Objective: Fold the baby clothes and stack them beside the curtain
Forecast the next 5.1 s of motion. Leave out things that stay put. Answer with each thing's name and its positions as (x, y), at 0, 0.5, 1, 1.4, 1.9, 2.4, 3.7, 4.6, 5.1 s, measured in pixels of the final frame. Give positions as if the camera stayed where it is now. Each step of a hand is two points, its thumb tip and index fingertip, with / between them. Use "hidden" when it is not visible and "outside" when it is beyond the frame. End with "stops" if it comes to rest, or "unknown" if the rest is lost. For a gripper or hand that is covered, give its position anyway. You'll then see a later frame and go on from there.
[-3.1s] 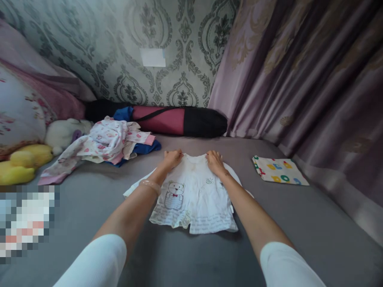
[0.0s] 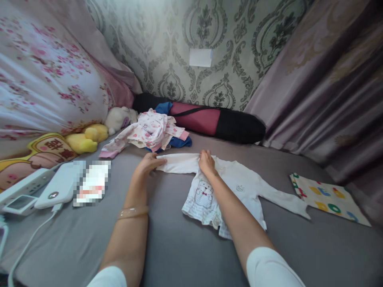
left hand: (168, 161)/(163, 160) (161, 151)/(160, 151) (162, 152)/(160, 151) (158, 149)/(157, 149) (159, 153)/(156, 152) (212, 205)/(209, 200) (219, 210)/(211, 216) (186, 218)/(184, 200) (187, 209)/(188, 198)
right hand: (202, 156)/(200, 155) (203, 153)/(201, 153) (199, 158)/(199, 158) (195, 160)/(200, 155) (208, 156)/(207, 151) (223, 170)/(220, 168) (242, 212)/(240, 212) (270, 257)/(266, 230) (265, 243)/(261, 227)

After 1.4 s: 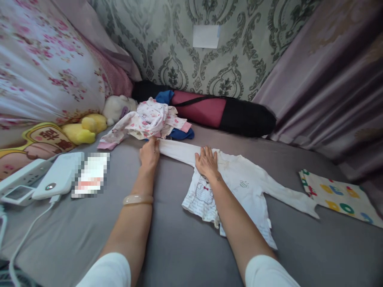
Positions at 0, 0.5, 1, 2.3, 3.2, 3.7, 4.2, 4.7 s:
white baby shirt with bear print: (230, 191) (222, 188) (226, 190) (228, 193) (229, 193) (229, 193) (230, 194) (232, 197)
left hand: (158, 142)/(157, 141) (160, 145)/(157, 144) (214, 202)/(211, 196) (222, 207)/(212, 213) (186, 213)/(184, 195) (187, 205)/(189, 193) (182, 202)/(188, 190) (189, 202)/(193, 191)
right hand: (197, 154)/(202, 148) (211, 150)/(210, 144) (227, 165)/(224, 163) (247, 211)/(244, 210) (274, 257)/(271, 229) (269, 242)/(266, 226) (285, 251)/(272, 234) (276, 238)/(267, 221)

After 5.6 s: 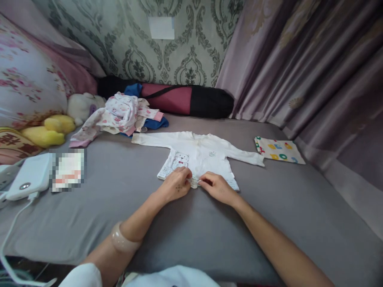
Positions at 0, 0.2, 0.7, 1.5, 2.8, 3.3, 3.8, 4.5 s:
left hand: (186, 181)/(191, 179) (193, 189)/(193, 183) (191, 183)/(193, 185) (232, 160)/(232, 155) (215, 145)/(215, 141) (220, 147)/(216, 141) (224, 148)/(224, 143) (228, 149)/(224, 142)
right hand: (200, 182)/(200, 184) (206, 171)/(206, 175) (200, 177)/(197, 179) (231, 178)/(233, 182) (231, 183)/(231, 185) (232, 184)/(237, 191) (252, 143)/(249, 142) unknown

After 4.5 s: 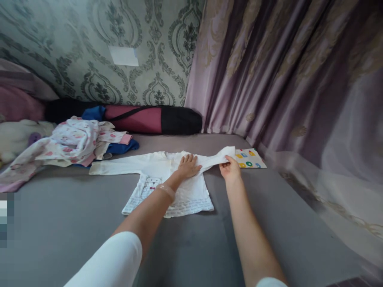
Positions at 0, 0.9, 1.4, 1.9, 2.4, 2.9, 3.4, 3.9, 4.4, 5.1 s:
white baby shirt with bear print: (171, 182) (174, 182) (172, 183) (170, 181) (170, 182) (173, 183) (171, 184) (175, 183) (181, 184) (174, 184)
left hand: (201, 164)/(196, 157) (164, 160)/(161, 151) (166, 165)/(161, 156) (163, 190)/(160, 177) (146, 203)/(144, 187) (168, 177)/(171, 168) (190, 170)/(191, 168) (198, 147)/(200, 154) (176, 153)/(173, 154) (163, 160)/(162, 155)

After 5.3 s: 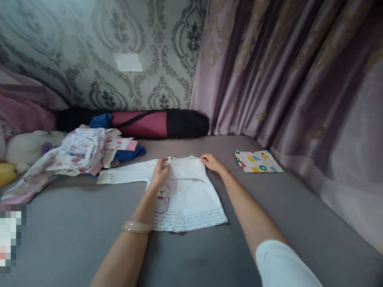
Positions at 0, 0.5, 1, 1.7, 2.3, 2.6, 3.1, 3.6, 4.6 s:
left hand: (169, 166)/(169, 160) (167, 164)/(165, 159) (160, 163)/(161, 159) (153, 161)/(155, 157) (170, 163)/(174, 160) (194, 179)/(204, 175) (196, 184)/(206, 179) (140, 186)/(144, 179) (107, 179)/(97, 182)
right hand: (202, 160)/(199, 160) (201, 159)/(197, 154) (188, 167)/(194, 159) (167, 176)/(170, 165) (211, 184)/(211, 177) (215, 206)/(217, 201) (214, 200)/(214, 189) (196, 169)/(201, 161) (162, 174)/(166, 166)

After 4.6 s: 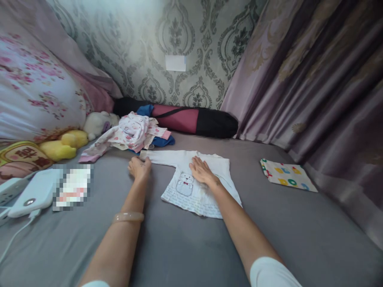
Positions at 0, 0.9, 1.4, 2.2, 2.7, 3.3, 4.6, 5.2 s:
left hand: (147, 158)/(139, 158) (155, 147)/(153, 146) (190, 138)/(187, 137) (210, 164)/(207, 157) (181, 177)/(179, 171) (181, 177)/(180, 172) (193, 196)/(188, 194) (187, 193)/(179, 197)
right hand: (191, 164)/(193, 158) (226, 156)/(217, 158) (233, 156)/(223, 158) (222, 158)/(215, 158) (219, 161)/(215, 165) (218, 165)/(216, 165) (199, 160)/(202, 155) (191, 151)/(191, 147)

